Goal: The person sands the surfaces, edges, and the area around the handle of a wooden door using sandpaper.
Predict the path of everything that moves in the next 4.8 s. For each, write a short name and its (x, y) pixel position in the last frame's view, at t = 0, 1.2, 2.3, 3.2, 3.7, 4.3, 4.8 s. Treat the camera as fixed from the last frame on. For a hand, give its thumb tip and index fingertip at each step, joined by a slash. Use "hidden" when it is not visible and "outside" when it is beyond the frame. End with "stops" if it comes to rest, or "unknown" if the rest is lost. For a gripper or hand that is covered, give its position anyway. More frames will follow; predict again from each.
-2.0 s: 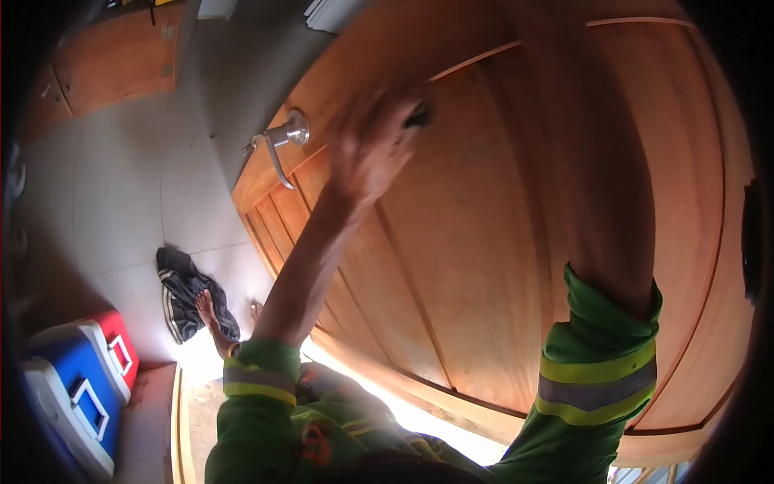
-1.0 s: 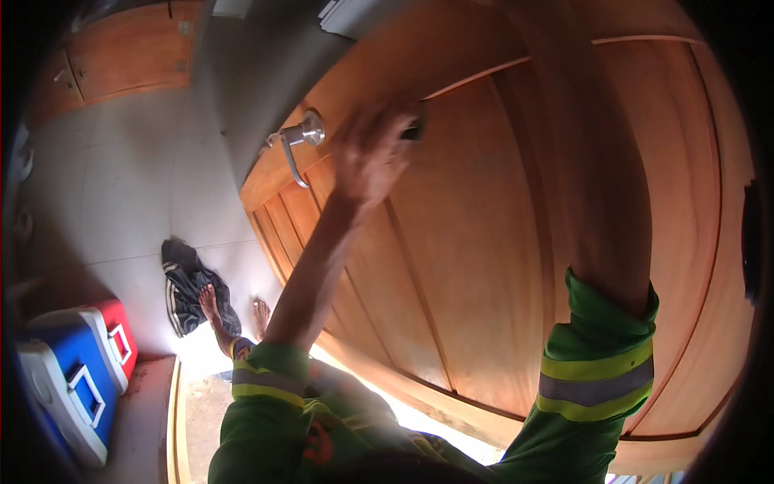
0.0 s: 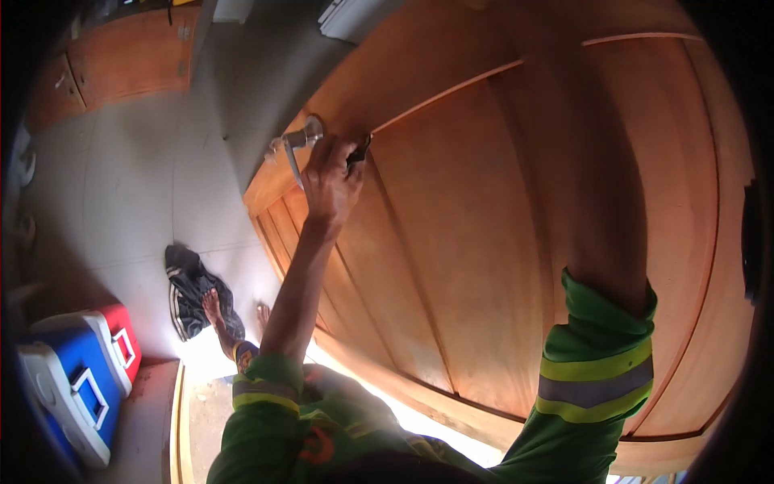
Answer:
dark gray sandpaper: hidden (373, 154) (448, 237) (402, 216) (481, 260) (385, 168) (345, 183)

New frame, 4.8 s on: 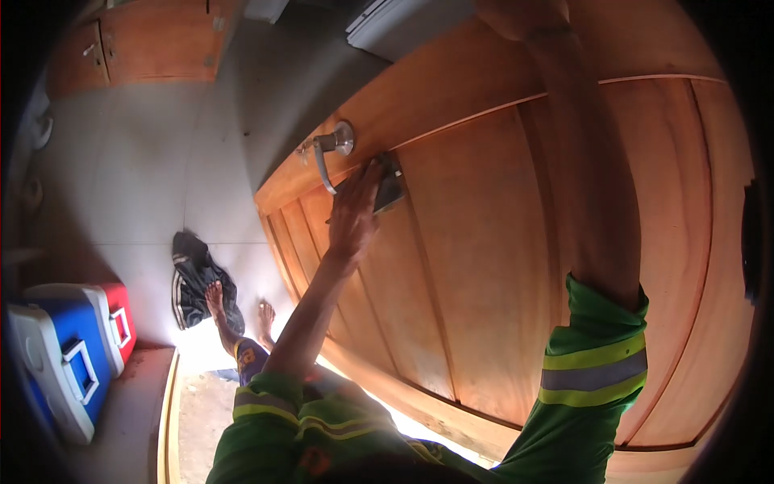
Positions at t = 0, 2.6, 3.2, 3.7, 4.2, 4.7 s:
dark gray sandpaper: (376, 186) (383, 228) (398, 271) (390, 212) (333, 208) (332, 205)
left hand: (369, 206)/(383, 165) (412, 239)/(384, 205) (418, 269)/(396, 239) (412, 234)/(390, 203) (356, 206)/(331, 190) (347, 201)/(329, 187)
right hand: (497, 4)/(503, 8) (488, 5)/(502, 5) outside (491, 2)/(500, 2) (498, 2)/(508, 2) outside

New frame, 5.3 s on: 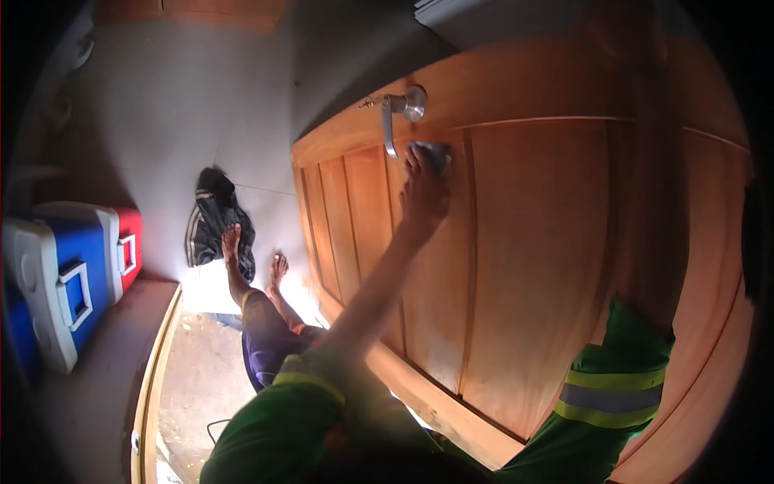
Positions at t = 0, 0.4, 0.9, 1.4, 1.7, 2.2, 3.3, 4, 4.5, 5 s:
dark gray sandpaper: (429, 159) (473, 185) (431, 168) (390, 169) (408, 174) (427, 162) (452, 145) (453, 161) (396, 160) (379, 160)
left hand: (443, 180)/(412, 146) (477, 209)/(488, 156) (438, 180)/(445, 146) (397, 180)/(400, 154) (400, 187)/(413, 157) (430, 174)/(425, 143) (446, 145)/(455, 135) (450, 159)/(458, 148) (396, 179)/(399, 150) (395, 157)/(388, 144)
right hand: (604, 33)/(611, 39) (602, 23)/(609, 32) (607, 12)/(615, 20) (605, 24)/(612, 33) (597, 3)/(610, 12) (602, 13)/(608, 22) (596, 5)/(606, 10) (601, 10)/(610, 18) (594, 2)/(603, 8) outside

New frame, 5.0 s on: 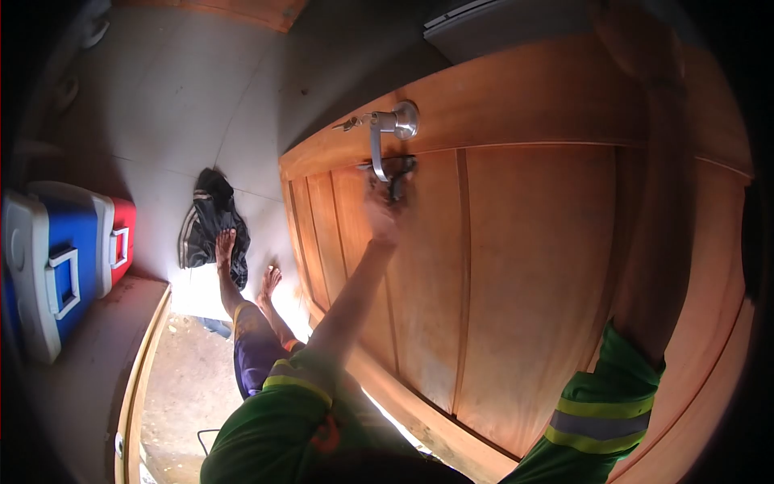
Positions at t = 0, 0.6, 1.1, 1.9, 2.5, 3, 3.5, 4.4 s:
dark gray sandpaper: (391, 175) (408, 174) (422, 202) (443, 249) (390, 234) (429, 299) (439, 287) (442, 192)
left hand: (407, 174)/(401, 160) (407, 173)/(409, 160) (446, 221)/(430, 189) (456, 267)/(454, 230) (412, 241)/(397, 212) (439, 291)/(429, 260) (443, 305)/(442, 267) (483, 249)/(458, 202)
right hand: (606, 14)/(624, 28) (608, 21)/(618, 32) (606, 29)/(612, 41) (608, 32)/(615, 26) (615, 35)/(621, 39) (611, 33)/(618, 35) (611, 34)/(620, 39) (612, 42)/(625, 49)

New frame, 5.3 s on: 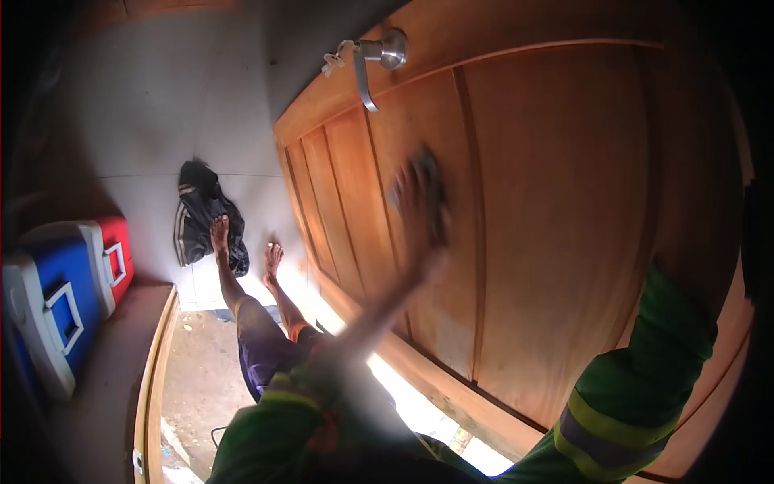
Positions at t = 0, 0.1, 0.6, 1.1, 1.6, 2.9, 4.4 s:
dark gray sandpaper: (469, 264) (472, 276) (437, 218) (415, 153) (412, 135) (428, 134) (450, 234)

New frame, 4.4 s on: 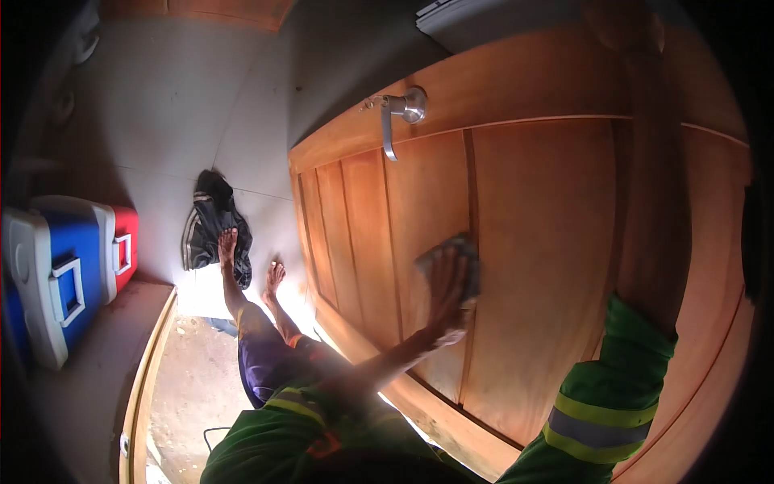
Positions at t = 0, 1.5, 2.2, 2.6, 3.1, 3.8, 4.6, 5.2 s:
dark gray sandpaper: (450, 269) (473, 191) (403, 260) (372, 225) (409, 169) (307, 185) (487, 51) (484, 92)
left hand: (467, 272)/(452, 237) (484, 233)/(490, 191) (425, 253)/(412, 225) (395, 235)/(381, 214) (415, 182)/(407, 145) (317, 185)/(314, 188) (538, 94)/(513, 45) (501, 151)/(492, 114)

